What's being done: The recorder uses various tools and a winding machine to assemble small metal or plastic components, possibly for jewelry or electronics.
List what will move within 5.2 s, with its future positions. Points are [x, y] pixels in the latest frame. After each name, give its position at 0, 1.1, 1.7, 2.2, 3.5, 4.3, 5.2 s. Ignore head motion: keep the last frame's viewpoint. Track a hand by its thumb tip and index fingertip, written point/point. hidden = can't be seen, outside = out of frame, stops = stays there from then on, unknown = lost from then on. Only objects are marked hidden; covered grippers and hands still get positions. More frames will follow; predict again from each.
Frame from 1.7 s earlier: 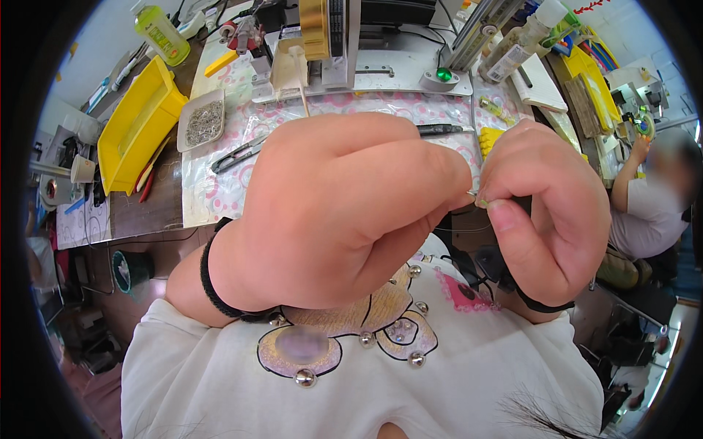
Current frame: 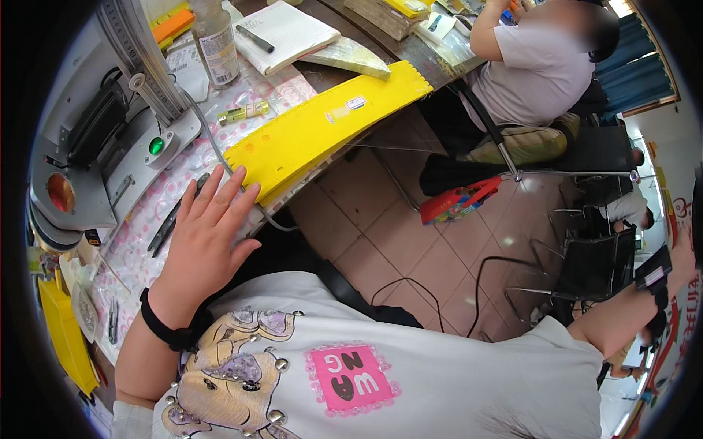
left hand: [245, 247]/[252, 189] [251, 243]/[263, 190] [253, 241]/[265, 189] [256, 238]/[268, 187] unknown
right hand: [686, 231]/[693, 237] [418, 98]/[420, 99] [406, 137]/[403, 140] [468, 238]/[471, 236] [136, 382]/[110, 365] [97, 367]/[86, 344] [88, 378]/[86, 366]

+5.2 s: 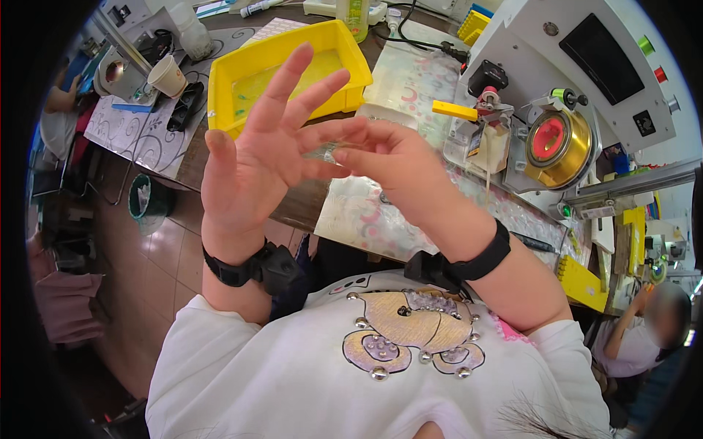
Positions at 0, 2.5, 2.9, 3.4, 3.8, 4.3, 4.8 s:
left hand: [188, 128]/[303, 53] [276, 129]/[273, 123] [178, 79]/[172, 76] [235, 75]/[211, 39] [429, 215]/[440, 191] [458, 216]/[462, 184] [464, 204]/[466, 171]
right hand: [334, 160]/[336, 149] [435, 174]/[446, 118] [445, 169]/[455, 116] [479, 185]/[479, 155] [494, 218]/[494, 204] [531, 259]/[539, 245] unknown

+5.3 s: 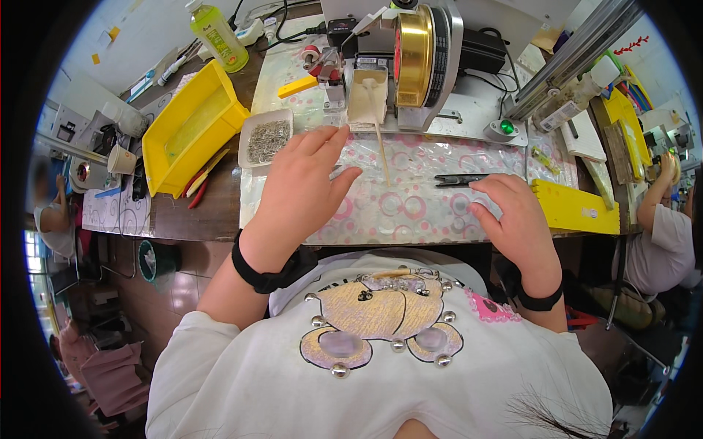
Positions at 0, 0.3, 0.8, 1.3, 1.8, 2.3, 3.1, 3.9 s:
left hand: [350, 171]/[345, 130] [300, 152]/[286, 105] [157, 151]/[151, 156] [339, 186]/[333, 155] [377, 199]/[375, 171] [368, 209]/[373, 203] [133, 133]/[128, 124] [271, 188]/[276, 173]
right hand: [477, 208]/[478, 188] [478, 209]/[479, 188] [477, 210]/[478, 190] [470, 216]/[470, 196] [477, 224]/[479, 202] stops

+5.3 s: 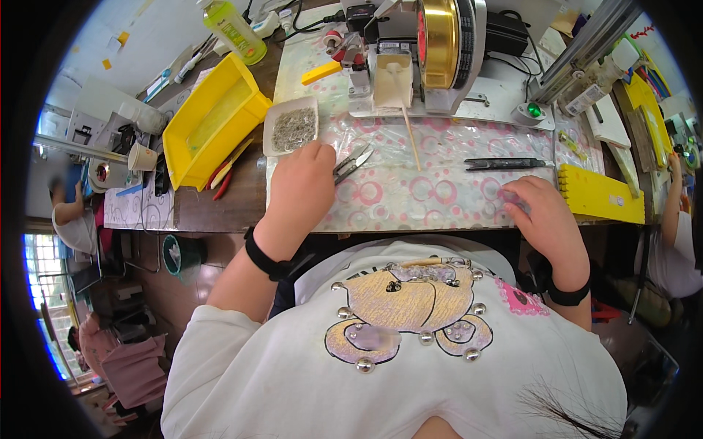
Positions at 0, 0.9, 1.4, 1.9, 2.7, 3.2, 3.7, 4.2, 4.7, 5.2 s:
black thread snips: [349, 164] [341, 169] [344, 171] [337, 195] stops
left hand: [326, 168]/[327, 165] [326, 182]/[320, 173] [325, 180]/[320, 178] [301, 171]/[297, 167] [318, 166]/[316, 164] [182, 123]/[165, 117] [321, 200]/[313, 188] [312, 191]/[312, 188] [136, 138]/[134, 127] [301, 193]/[299, 187]

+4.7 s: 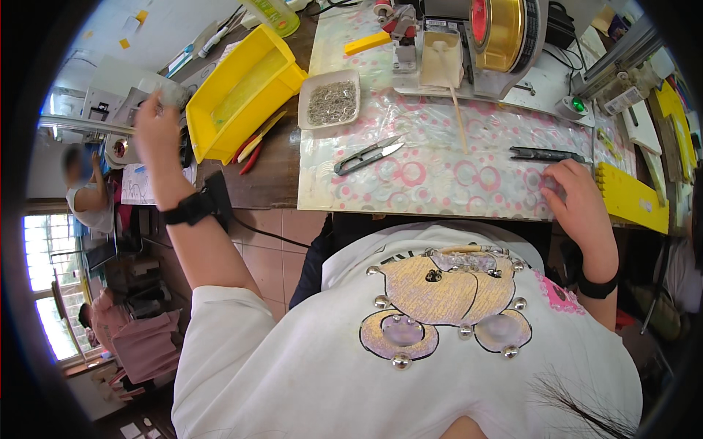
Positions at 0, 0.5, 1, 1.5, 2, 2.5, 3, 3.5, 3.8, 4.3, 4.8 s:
left hand: [165, 104]/[162, 93] [342, 165]/[339, 159] [334, 159]/[333, 157] [357, 164]/[362, 157] [351, 153]/[355, 148] [234, 107]/[225, 87] [360, 155]/[365, 143] [347, 149]/[349, 145] [164, 93]/[162, 90] [203, 86]/[196, 87] [194, 90]/[194, 74]

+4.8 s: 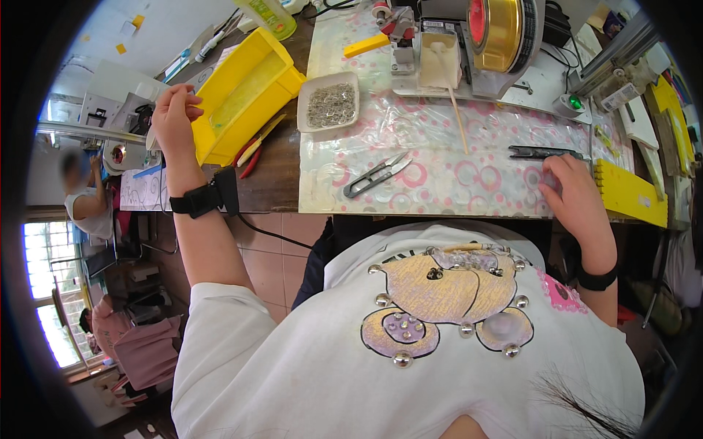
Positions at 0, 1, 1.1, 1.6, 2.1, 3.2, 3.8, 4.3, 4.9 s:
left hand: [189, 97]/[188, 82] [395, 132]/[389, 101] [384, 113]/[384, 82] [380, 88]/[380, 57] [375, 93]/[379, 92] [175, 73]/[179, 61] [201, 103]/[189, 94] [252, 98]/[240, 80] [368, 105]/[349, 67]

